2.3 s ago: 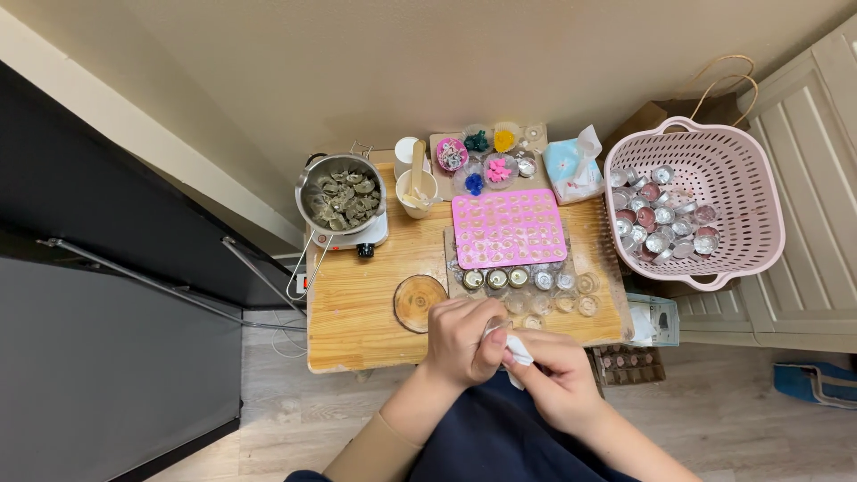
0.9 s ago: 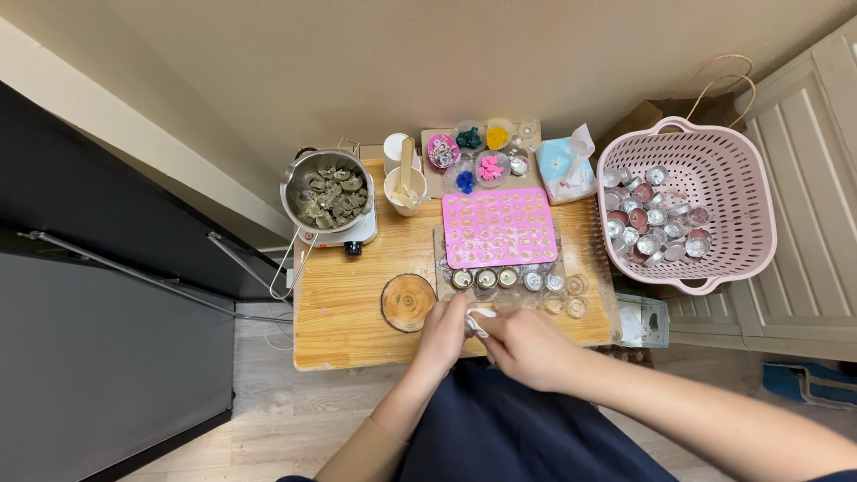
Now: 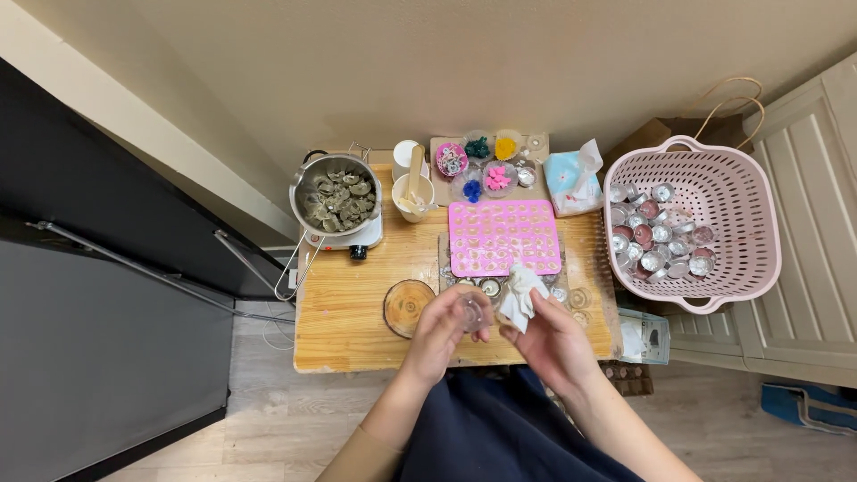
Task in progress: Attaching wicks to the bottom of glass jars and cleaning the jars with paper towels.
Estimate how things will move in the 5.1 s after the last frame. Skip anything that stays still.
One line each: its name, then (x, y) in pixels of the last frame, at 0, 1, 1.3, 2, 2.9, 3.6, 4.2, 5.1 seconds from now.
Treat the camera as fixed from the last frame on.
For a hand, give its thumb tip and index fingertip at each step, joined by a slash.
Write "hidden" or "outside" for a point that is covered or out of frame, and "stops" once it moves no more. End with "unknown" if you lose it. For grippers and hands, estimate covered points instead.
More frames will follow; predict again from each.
white paper towel: (521, 296) (515, 325) (512, 329) (523, 338) (520, 330) (513, 339) (578, 317) (595, 307)
small clear glass jar: (473, 312) (490, 324) (493, 328) (509, 337) (505, 335) (501, 340) (467, 327) (467, 323)
left hand: (457, 304)/(485, 303) (489, 320)/(502, 315) (502, 317)/(512, 317) (522, 364)/(517, 316) (522, 359)/(509, 314) (500, 367)/(497, 328) (472, 341)/(468, 315) (482, 340)/(475, 309)
right hand: (535, 291)/(512, 283) (519, 328)/(512, 300) (510, 325)/(506, 307) (516, 334)/(507, 326) (518, 329)/(513, 316) (519, 336)/(514, 334) (575, 309)/(563, 302) (592, 302)/(582, 294)

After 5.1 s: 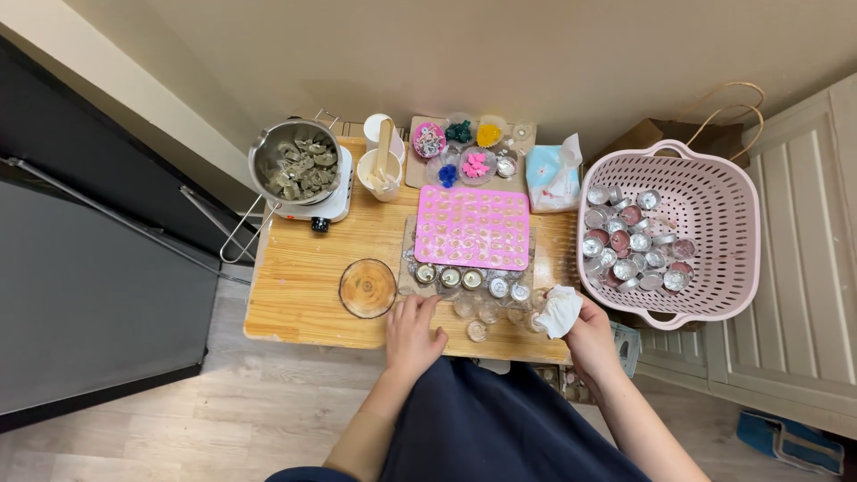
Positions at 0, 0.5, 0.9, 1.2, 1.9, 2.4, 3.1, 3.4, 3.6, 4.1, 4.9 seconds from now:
white paper towel: (558, 311) (572, 321) (538, 315) (564, 297) (570, 322) (562, 316) (535, 316) (538, 324) (541, 330) (536, 308) (531, 329)
small clear glass jar: hidden hidden (495, 312) (529, 327) (539, 323) (541, 322) hidden hidden hidden (526, 306) (524, 326)
left hand: (440, 329)/(436, 297) (465, 324)/(465, 295) (497, 328)/(499, 295) (538, 349)/(529, 308) (553, 353)/(545, 301) (567, 347)/(549, 302) (552, 319)/(536, 316) (533, 300)/(540, 313) (531, 313)/(531, 323) (521, 298)/(535, 291) (518, 263)/(556, 305)
right hand: (556, 305)/(548, 296) (565, 316)/(556, 307) (550, 313)/(553, 297) (568, 300)/(577, 289) (568, 331)/(574, 301) (562, 326)/(571, 307) (541, 334)/(528, 315) (543, 340)/(538, 324) (549, 351)/(535, 335) (545, 317)/(533, 301) (541, 339)/(528, 325)

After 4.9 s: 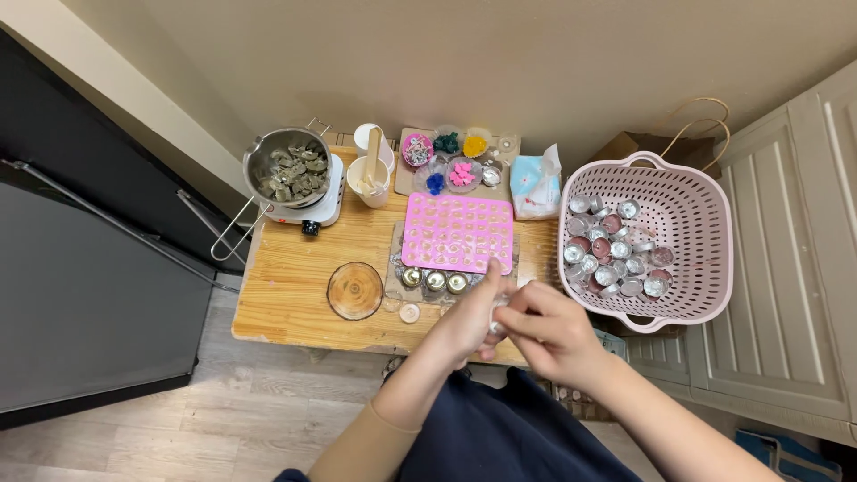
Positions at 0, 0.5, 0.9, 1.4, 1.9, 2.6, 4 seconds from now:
white paper towel: (498, 321) (506, 318) (513, 315) (522, 312) (548, 301) (548, 331) (613, 351)
small clear glass jar: (495, 321) (495, 332) (495, 340) (490, 330) (490, 319) (536, 330) (590, 342)
left hand: (489, 260)/(527, 301) (488, 280)/(498, 299) (508, 295)/(512, 316) (493, 277)/(512, 330) (482, 291)/(505, 305) (533, 314)/(534, 320) (577, 322)/(588, 328)
right hand: (509, 331)/(495, 316) (499, 316)/(491, 296) (526, 343)/(494, 322) (550, 334)/(528, 315) (556, 301)/(542, 294) (556, 343)/(551, 326) (622, 355)/(628, 341)

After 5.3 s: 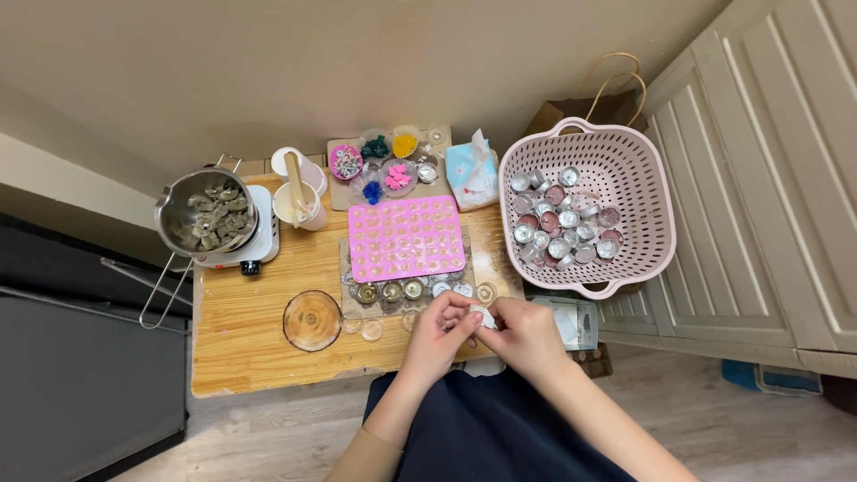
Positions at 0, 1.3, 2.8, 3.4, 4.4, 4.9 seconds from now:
white paper towel: (483, 317) (496, 310) (501, 314) (473, 317) (424, 297) (414, 312)
small clear glass jar: (470, 319) (355, 363) (351, 351) (351, 351) hidden hidden
small clear glass jar: (436, 320) (436, 320) (443, 318) (452, 318) (413, 304) hidden
left hand: (478, 316)/(477, 308) (376, 365)/(358, 346) (453, 330)/(442, 304) (471, 335)/(464, 301) (420, 306)/(418, 286) (413, 321)/(413, 305)
right hand: (475, 323)/(495, 319) (495, 311)/(494, 309) (507, 313)/(504, 305) (480, 325)/(481, 303) (420, 299)/(424, 305) (412, 318)/(406, 308)

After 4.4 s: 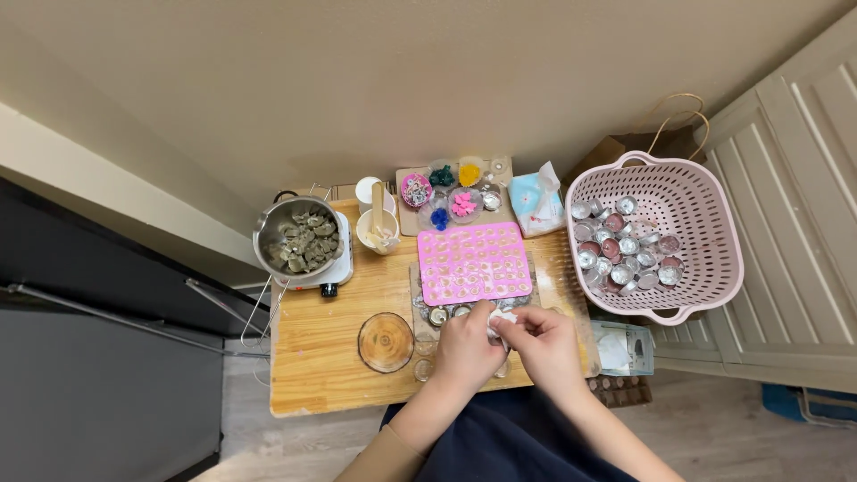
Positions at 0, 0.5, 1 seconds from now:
white paper towel: (501, 321) (494, 337) (494, 358)
left hand: (496, 330)/(494, 310) (496, 345)/(495, 330) (501, 366)/(498, 346)
right hand: (499, 323)/(500, 329) (493, 343)/(486, 332) (511, 368)/(491, 352)

